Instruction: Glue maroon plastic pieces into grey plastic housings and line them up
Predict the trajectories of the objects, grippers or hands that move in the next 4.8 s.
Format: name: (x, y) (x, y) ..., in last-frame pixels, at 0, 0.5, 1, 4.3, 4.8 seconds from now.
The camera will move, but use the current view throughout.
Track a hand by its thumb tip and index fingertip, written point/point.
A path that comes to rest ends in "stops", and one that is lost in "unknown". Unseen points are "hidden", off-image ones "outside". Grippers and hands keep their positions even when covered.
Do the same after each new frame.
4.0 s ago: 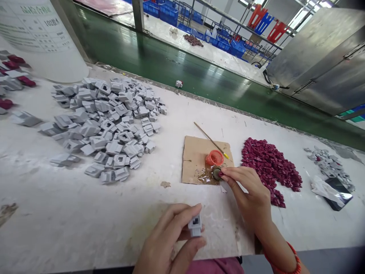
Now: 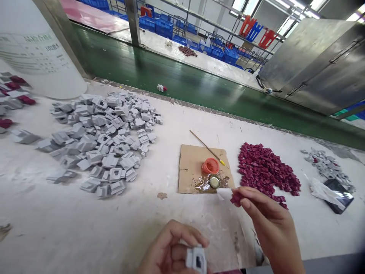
maroon plastic piece: (237, 198) (218, 180) (216, 181) (186, 97) (186, 97)
maroon plastic piece: hidden hidden hidden (243, 214) (218, 183)
right hand: (242, 200)/(242, 192) (224, 184)/(220, 180) (222, 185)/(217, 181) (246, 214)/(246, 204) (227, 187)/(219, 183)

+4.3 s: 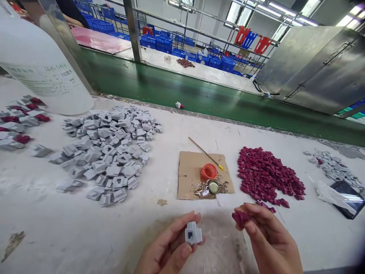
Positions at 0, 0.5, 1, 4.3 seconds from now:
grey plastic housing: hidden hidden (168, 243) (151, 80)
maroon plastic piece: (240, 218) (210, 188) (209, 188) (157, 81)
right hand: (244, 219)/(243, 209) (225, 192)/(216, 189) (226, 193)/(219, 190) (223, 190)/(216, 187)

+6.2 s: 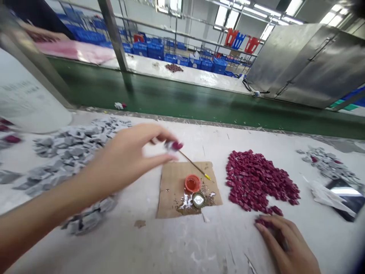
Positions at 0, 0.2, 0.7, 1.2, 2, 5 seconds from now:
grey plastic housing: (170, 145) (189, 109) (174, 110) stops
maroon plastic piece: (177, 145) (192, 109) (178, 111) stops
grey plastic housing: hidden hidden hidden (125, 209) (168, 272) (177, 109)
maroon plastic piece: (262, 221) hidden hidden hidden (198, 200) (181, 111)
left hand: (177, 156)/(172, 148) (196, 111)/(193, 107) (130, 177)/(128, 169) (118, 221)/(134, 199) (172, 272)/(177, 256) (129, 184)/(138, 182)

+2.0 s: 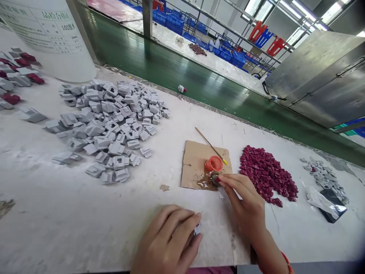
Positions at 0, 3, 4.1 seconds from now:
grey plastic housing: (197, 228) (119, 47) (119, 47)
maroon plastic piece: (218, 180) (125, 51) (125, 51)
grey plastic housing: hidden (176, 146) (202, 229)
maroon plastic piece: hidden (279, 199) (218, 178)
left hand: (193, 230)/(201, 219) (166, 149)/(168, 151) (194, 232)/(205, 221)
right hand: (225, 184)/(219, 181) (259, 198)/(257, 189) (225, 183)/(219, 176)

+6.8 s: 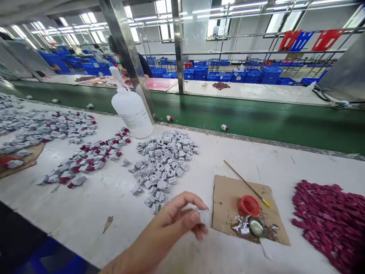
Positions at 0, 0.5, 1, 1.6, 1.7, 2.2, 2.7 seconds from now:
grey plastic housing: (197, 218) (210, 258) outside outside outside outside outside
maroon plastic piece: hidden (290, 267) (260, 231) (258, 242) (249, 271) outside outside

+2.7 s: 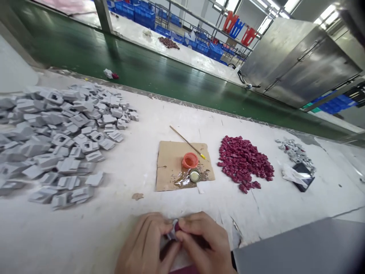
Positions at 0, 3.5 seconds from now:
grey plastic housing: (172, 229) (141, 88)
maroon plastic piece: (178, 227) (145, 89)
right hand: (185, 234)/(181, 230) (202, 178)/(197, 175)

